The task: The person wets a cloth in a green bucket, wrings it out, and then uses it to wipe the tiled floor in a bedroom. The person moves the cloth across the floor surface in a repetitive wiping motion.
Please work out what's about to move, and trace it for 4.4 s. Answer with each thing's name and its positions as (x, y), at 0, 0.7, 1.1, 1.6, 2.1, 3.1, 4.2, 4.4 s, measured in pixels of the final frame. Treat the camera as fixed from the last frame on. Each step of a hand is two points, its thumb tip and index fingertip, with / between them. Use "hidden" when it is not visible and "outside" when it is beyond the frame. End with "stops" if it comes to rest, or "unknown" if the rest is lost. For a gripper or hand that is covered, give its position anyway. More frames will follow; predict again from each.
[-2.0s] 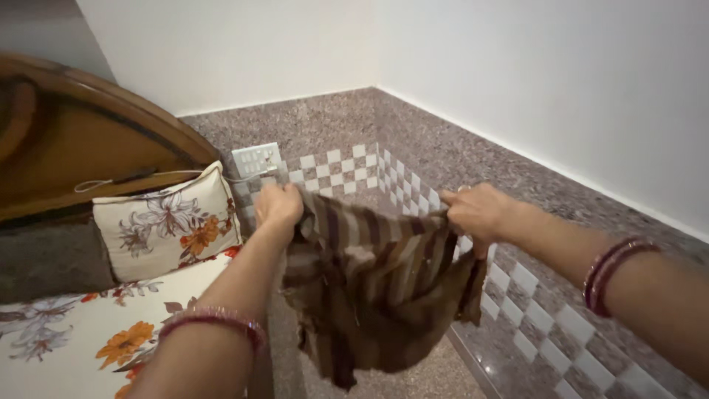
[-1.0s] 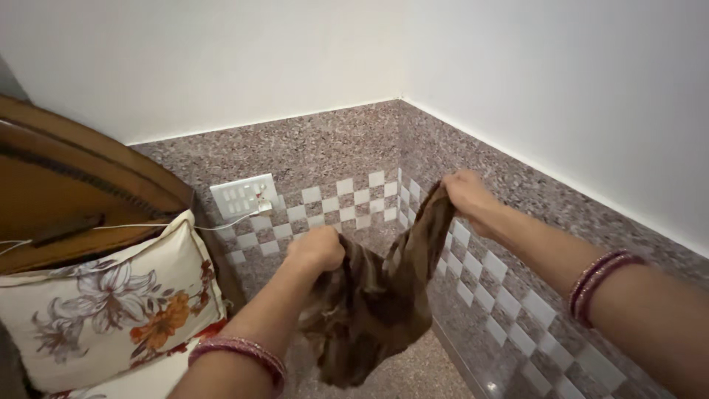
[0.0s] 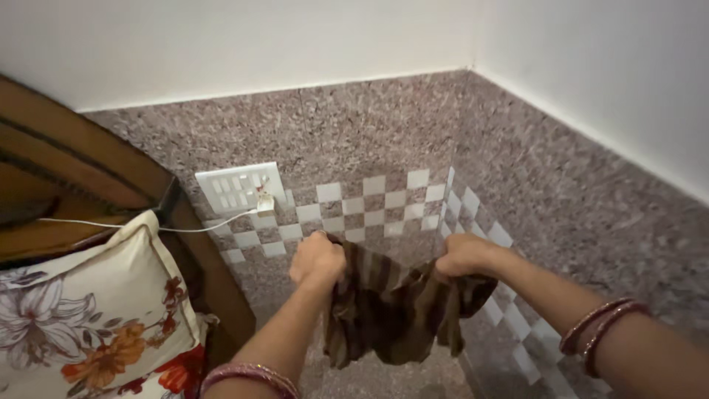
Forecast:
brown striped cloth: (399, 306) (370, 328) (382, 272) (379, 271) (378, 292) (376, 271) (428, 260) (423, 245)
left hand: (329, 248)/(329, 246) (314, 288)/(309, 289) (318, 227)/(317, 222) (311, 211)/(313, 204) (351, 254)/(344, 252) (374, 262)/(361, 240) (432, 259)/(426, 235) (426, 244)/(420, 223)
right hand: (444, 272)/(454, 265) (411, 282)/(422, 281) (418, 221)/(427, 219) (413, 214)/(421, 208) (395, 255)/(388, 253) (374, 263)/(371, 247) (442, 241)/(452, 226) (433, 227)/(444, 212)

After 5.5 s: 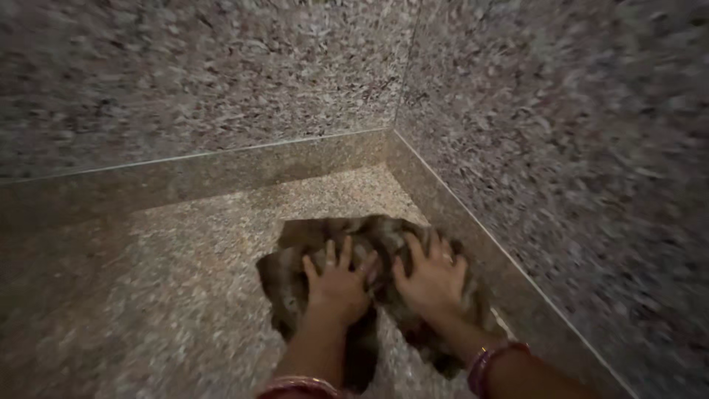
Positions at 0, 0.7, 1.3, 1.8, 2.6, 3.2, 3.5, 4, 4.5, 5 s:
brown striped cloth: (377, 283) (420, 339) (362, 238) (362, 252) (336, 213) (146, 259) (132, 270) (306, 215) (319, 220) (157, 253)
left hand: (369, 295)/(373, 252) (436, 346)/(419, 304) (365, 249)/(351, 212) (367, 282)/(350, 232) (334, 204)/(322, 182) (140, 254)/(104, 227) (136, 275)/(83, 248) (317, 221)/(275, 191) (324, 221)/(295, 190) (145, 244)/(123, 219)
right hand: (398, 259)/(413, 230) (435, 333)/(469, 302) (375, 231)/(389, 198) (377, 263)/(401, 232) (341, 189)/(362, 164) (154, 235)/(176, 199) (165, 248)/(163, 216) (332, 200)/(330, 174) (336, 206)/(340, 177) (175, 234)/(186, 201)

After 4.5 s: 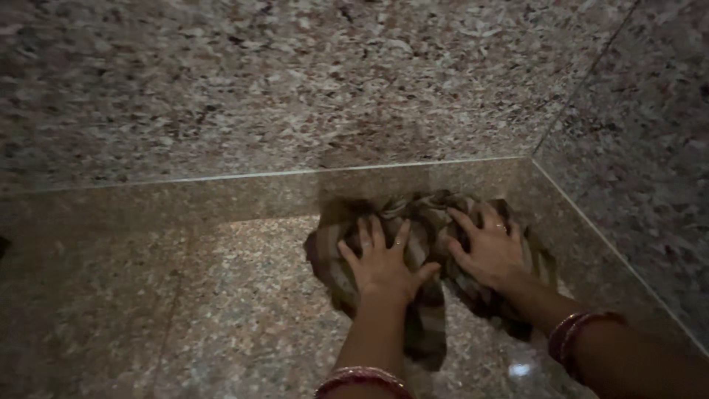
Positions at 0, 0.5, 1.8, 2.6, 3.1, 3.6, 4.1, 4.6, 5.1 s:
brown striped cloth: (427, 260) (252, 275) outside (109, 359) (204, 321) outside outside outside outside
left hand: (439, 268)/(403, 220) (243, 266)/(221, 230) outside (110, 363)/(56, 326) (199, 323)/(167, 273) outside/(104, 370) outside outside outside
right hand: (447, 244)/(454, 209) (272, 257)/(286, 219) outside/(76, 387) (136, 329)/(140, 278) (226, 303)/(240, 253) outside outside outside outside

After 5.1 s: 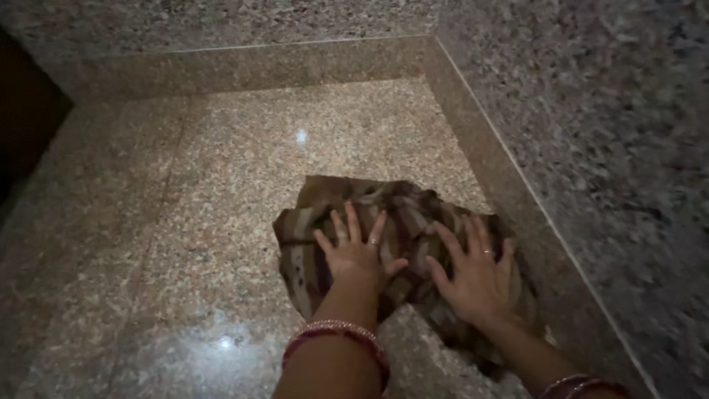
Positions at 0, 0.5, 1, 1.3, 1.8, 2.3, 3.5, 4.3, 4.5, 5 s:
brown striped cloth: (408, 257) (394, 206) (409, 277) (427, 350) (413, 276) (282, 284) (283, 287) (435, 390) (424, 343) (419, 295)
left hand: (408, 260)/(382, 206) (399, 219)/(375, 176) (413, 298)/(384, 238) (430, 386)/(401, 300) (411, 305)/(384, 237) (277, 305)/(246, 244) (281, 308)/(239, 254) outside/(402, 339) (433, 388)/(396, 303) (424, 344)/(387, 262)
right hand: (430, 261)/(441, 222) (415, 206)/(428, 175) (433, 272)/(442, 230) (461, 354)/(470, 303) (437, 272)/(449, 232) (306, 271)/(314, 229) (308, 271)/(307, 229) (478, 382)/(486, 327) (469, 326)/(468, 277) (451, 280)/(450, 236)

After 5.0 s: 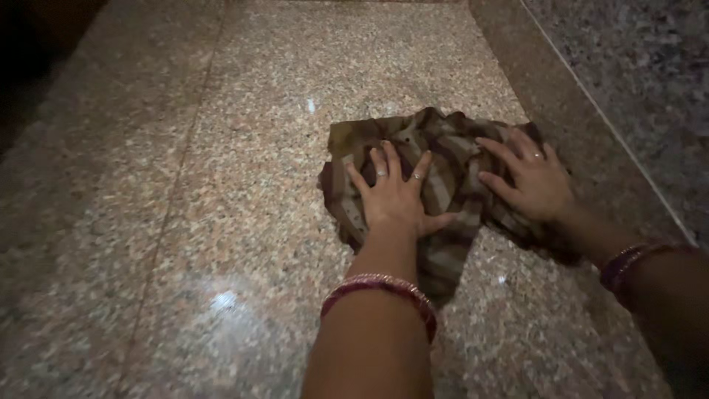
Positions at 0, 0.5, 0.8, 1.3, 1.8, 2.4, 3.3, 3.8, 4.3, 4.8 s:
brown striped cloth: (449, 188) (467, 293) (429, 314) (289, 217) (181, 273) (136, 346) (12, 283) outside outside outside
left hand: (455, 224)/(423, 152) (447, 342)/(441, 236) (398, 363)/(391, 251) (269, 252)/(240, 169) (166, 318)/(108, 235) outside/(43, 314) (4, 307)/outside outside outside outside
right hand: (480, 178)/(483, 137) (504, 293)/(520, 244) (458, 305)/(480, 257) (315, 206)/(329, 164) (208, 246)/(210, 196) (169, 310)/(162, 251) (37, 258)/(50, 206) outside (11, 301)/(11, 249) outside

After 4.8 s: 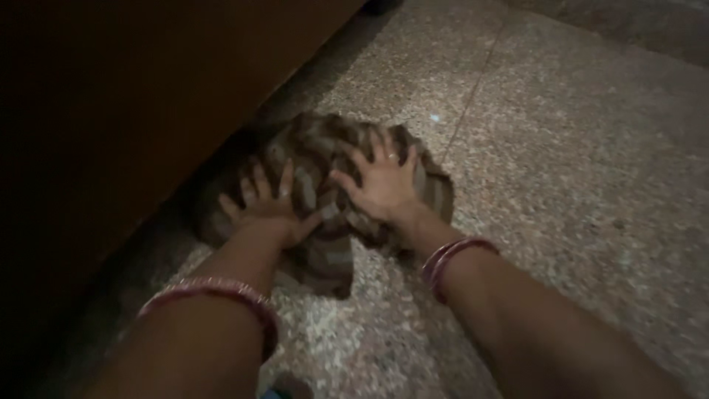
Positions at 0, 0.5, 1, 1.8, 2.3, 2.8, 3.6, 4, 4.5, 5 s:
brown striped cloth: (323, 194) (369, 249) (409, 178) (386, 233) (372, 278) (474, 226) (459, 352) (408, 328) (610, 330) outside
left hand: (330, 218)/(287, 163) (369, 281)/(337, 204) (412, 201)/(390, 137) (366, 270)/(375, 189) (350, 292)/(367, 210) (465, 238)/(458, 169) (407, 361)/(464, 272) (377, 353)/(401, 252) (619, 371)/(602, 262) outside
right hand: (335, 179)/(347, 144) (412, 229)/(411, 192) (448, 163)/(453, 136) (417, 237)/(443, 204) (397, 287)/(430, 240) (500, 231)/(528, 197) (476, 365)/(527, 333) (431, 353)/(466, 307) (647, 348)/(688, 314) outside

